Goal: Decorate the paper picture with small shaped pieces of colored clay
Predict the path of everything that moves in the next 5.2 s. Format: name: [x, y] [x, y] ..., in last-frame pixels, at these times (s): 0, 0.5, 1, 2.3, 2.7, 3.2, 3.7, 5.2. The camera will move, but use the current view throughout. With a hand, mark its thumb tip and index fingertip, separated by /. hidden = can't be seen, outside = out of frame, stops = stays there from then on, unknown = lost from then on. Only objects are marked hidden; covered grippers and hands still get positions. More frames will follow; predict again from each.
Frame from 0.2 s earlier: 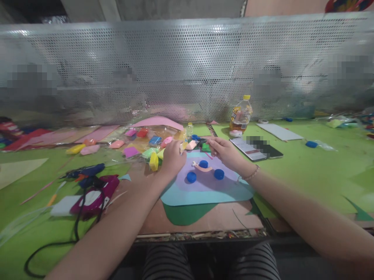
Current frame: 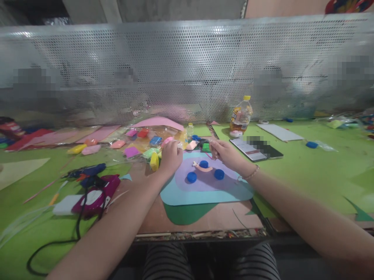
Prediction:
left hand: [179, 150]/[181, 143] [181, 154]/[179, 151] [181, 142]/[197, 146] [168, 141]/[194, 141] [180, 140]/[198, 142] [178, 155]/[179, 151] [196, 160]/[198, 151] [195, 148]/[193, 158]
right hand: [210, 140]/[213, 152] [208, 144]/[205, 141] [200, 159]/[190, 154] [191, 182]/[180, 164] [199, 167]/[188, 164] [209, 147]/[201, 148] [204, 152]/[201, 153] [220, 142]/[214, 142]

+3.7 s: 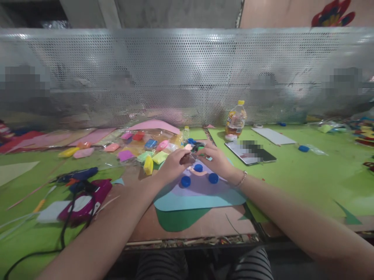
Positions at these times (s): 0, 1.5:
left hand: [191, 164]/[192, 155] [189, 152]/[187, 162]
right hand: [199, 156]/[196, 157] [214, 146]/[209, 146]

